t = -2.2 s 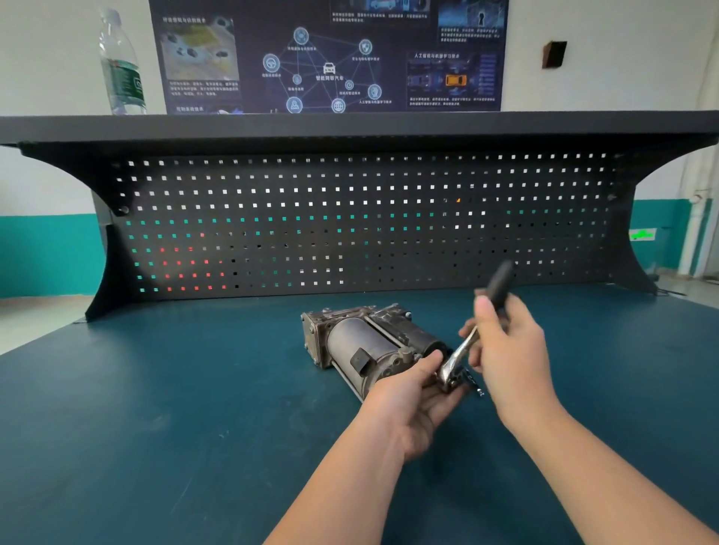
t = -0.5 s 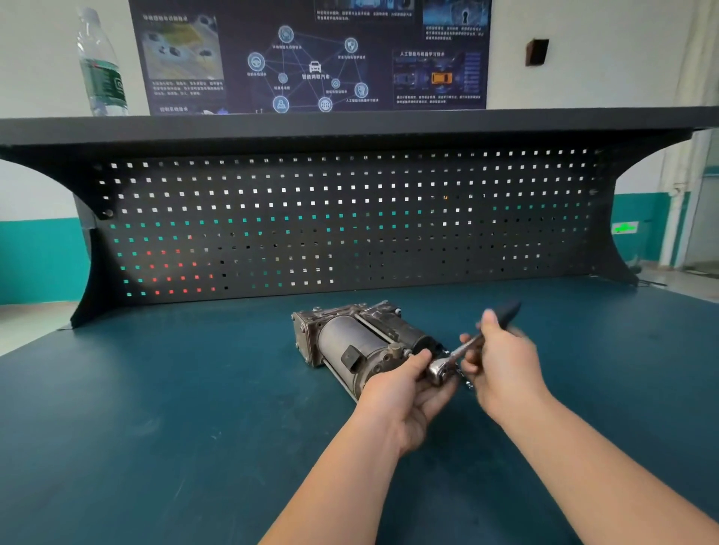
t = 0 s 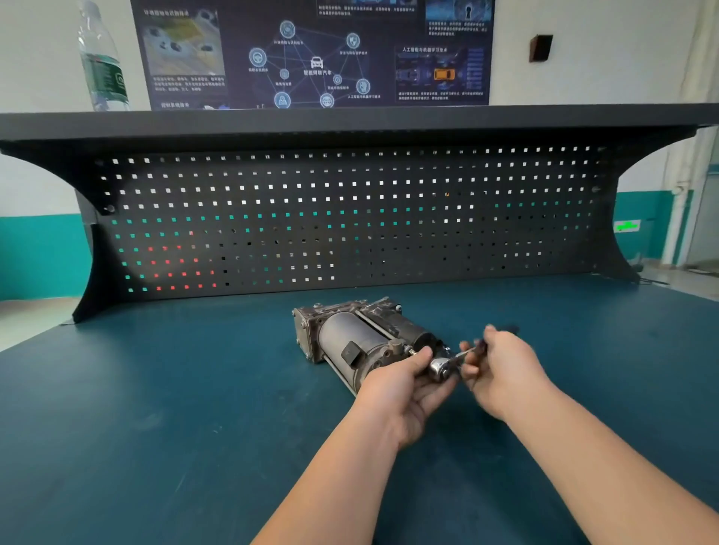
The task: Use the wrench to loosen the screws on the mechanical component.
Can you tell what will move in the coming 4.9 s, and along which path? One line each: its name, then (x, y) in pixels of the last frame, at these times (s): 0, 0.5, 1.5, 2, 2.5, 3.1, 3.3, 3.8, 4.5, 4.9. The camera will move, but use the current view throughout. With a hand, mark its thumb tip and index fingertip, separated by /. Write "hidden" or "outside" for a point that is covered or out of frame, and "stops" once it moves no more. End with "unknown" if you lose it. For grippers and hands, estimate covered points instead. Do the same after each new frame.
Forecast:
ratchet wrench with black handle: (474, 351) (464, 318) (440, 315) (457, 312) (475, 332) (474, 334) (427, 316) (450, 312) (446, 314) (461, 312)
right hand: (486, 326)/(479, 335) (465, 291)/(457, 308) (425, 299)/(430, 314) (451, 290)/(448, 307) (481, 302)/(475, 308) (483, 304)/(473, 313) (413, 316)/(411, 295) (439, 293)/(436, 292) (434, 300)/(435, 299) (454, 287)/(452, 298)

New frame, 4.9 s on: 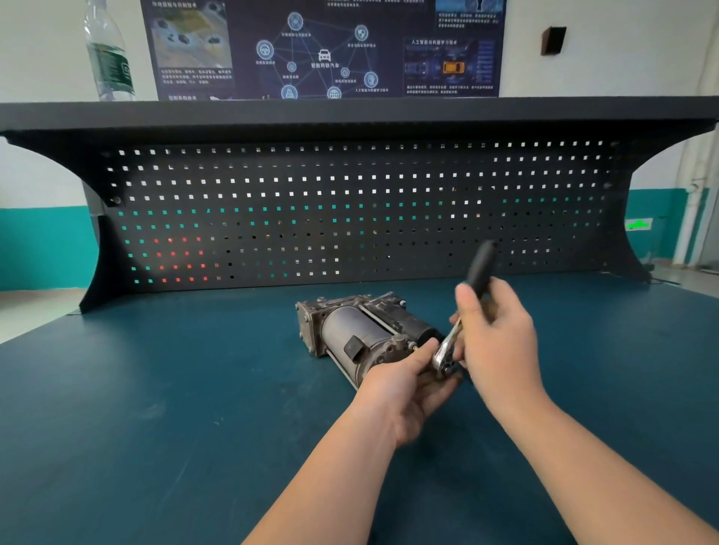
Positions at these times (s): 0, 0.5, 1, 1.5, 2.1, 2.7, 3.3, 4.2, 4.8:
ratchet wrench with black handle: (466, 308) (481, 340) (468, 313) (444, 304) (446, 308) (444, 305) (460, 308) (479, 325) (476, 317)
right hand: (460, 282)/(457, 293) (495, 312)/(487, 325) (470, 283)/(466, 299) (427, 294)/(433, 302) (430, 295)/(436, 306) (426, 300)/(434, 301) (444, 290)/(452, 300) (479, 296)/(474, 313) (475, 288)/(470, 304)

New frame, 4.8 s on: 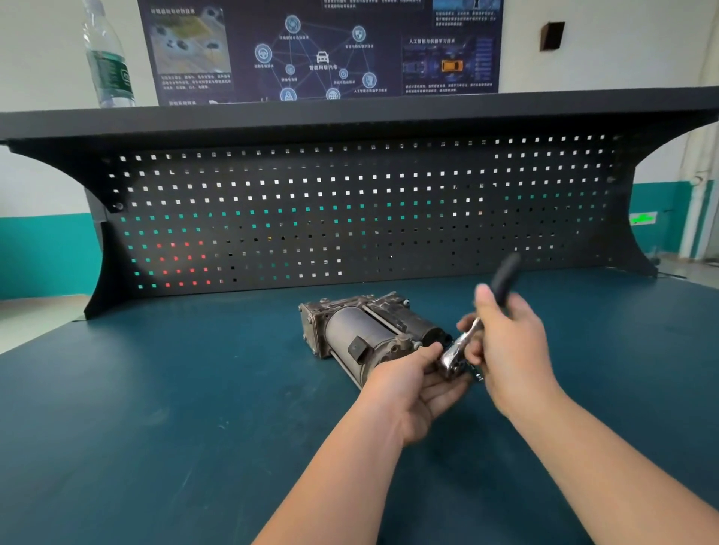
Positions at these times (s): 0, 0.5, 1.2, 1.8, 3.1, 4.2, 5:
ratchet wrench with black handle: (481, 315) (486, 342) (466, 305) (439, 307) (448, 307) (436, 311) (487, 338)
right hand: (479, 285)/(475, 302) (490, 312)/(483, 326) (450, 287)/(458, 306) (417, 311)/(433, 321) (425, 301)/(436, 311) (411, 310)/(426, 319) (491, 306)/(482, 320)

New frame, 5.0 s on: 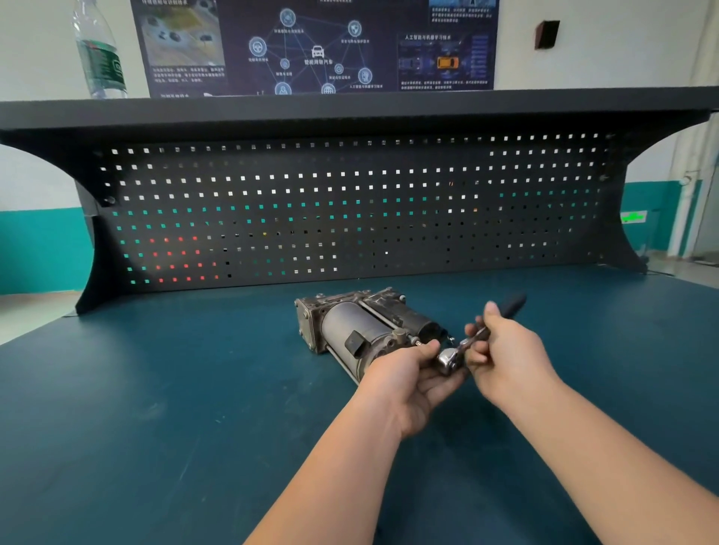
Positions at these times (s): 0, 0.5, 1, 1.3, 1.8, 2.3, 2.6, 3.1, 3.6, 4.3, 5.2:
ratchet wrench with black handle: (482, 333) (484, 340) (477, 309) (448, 296) (482, 314) (480, 347) (454, 299) (434, 303) (414, 316) (452, 297) (470, 301)
right hand: (486, 301)/(478, 315) (490, 313)/(481, 326) (478, 281)/(472, 298) (428, 287)/(436, 303) (482, 283)/(475, 300) (486, 318)/(481, 330) (436, 284)/(440, 301) (413, 303)/(425, 313) (397, 325)/(412, 326) (432, 286)/(437, 302) (461, 277)/(457, 297)

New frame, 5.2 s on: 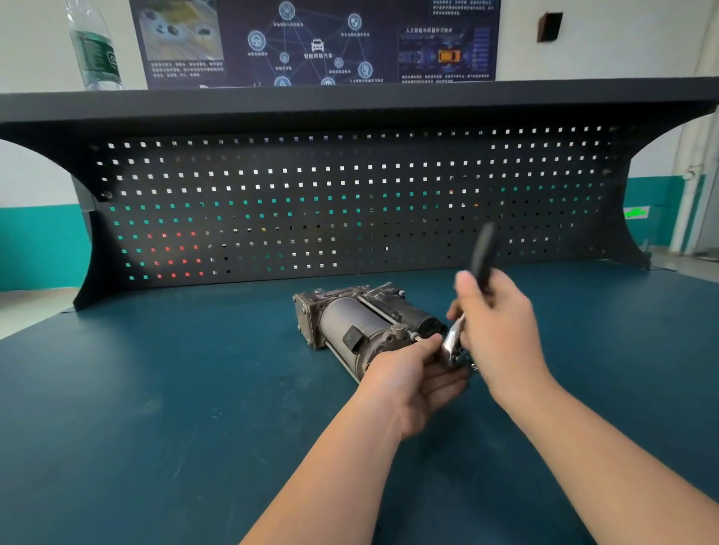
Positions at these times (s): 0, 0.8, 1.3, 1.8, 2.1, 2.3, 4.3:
ratchet wrench with black handle: (470, 296) (449, 294) (431, 297) (427, 300) (484, 320) (436, 296) hidden
long steel bolt: (389, 317) (388, 318) (389, 319) (391, 319) (391, 319) (391, 319) (527, 398)
left hand: (446, 340)/(459, 348) (443, 345)/(454, 348) (441, 346)/(452, 345) (444, 346)/(458, 348) (445, 344)/(457, 355) (442, 336)/(456, 340) (598, 421)/(621, 470)
right hand: (460, 271)/(457, 291) (427, 285)/(438, 304) (410, 299)/(422, 308) (407, 304)/(423, 309) (485, 286)/(476, 300) (413, 295)/(422, 301) unknown

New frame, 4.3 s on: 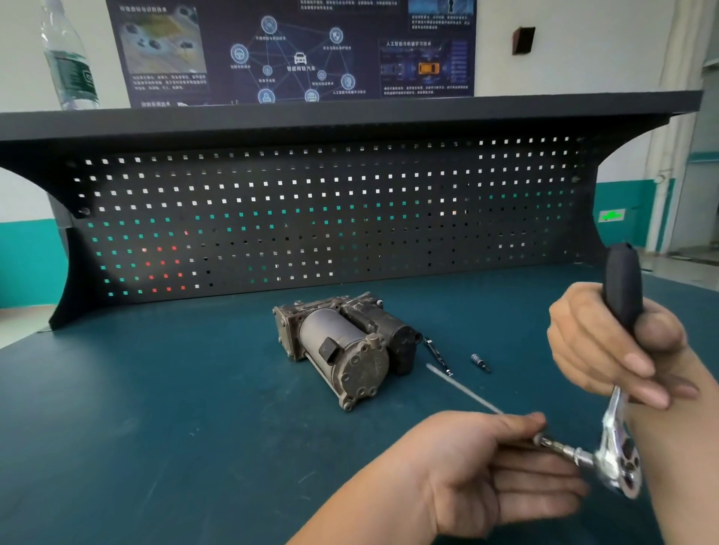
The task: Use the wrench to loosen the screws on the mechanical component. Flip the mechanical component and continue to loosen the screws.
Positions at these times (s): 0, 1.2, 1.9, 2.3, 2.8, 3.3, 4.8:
ratchet wrench with black handle: hidden (567, 332) (541, 336) (456, 361) (546, 345) (525, 342) (485, 358)
gray metal compressor assembly: (345, 343) (345, 343) (345, 343) (347, 342) (345, 342) (344, 343) (322, 351)
long steel bolt: (483, 402) hidden hidden (439, 317) (439, 317) (439, 317) hidden
left hand: (552, 421)/(568, 467) (456, 327)/(445, 324) (461, 297)/(453, 328) (336, 329)/(305, 346) (349, 340)/(319, 366) (345, 344)/(322, 368) (293, 292)/(241, 338)

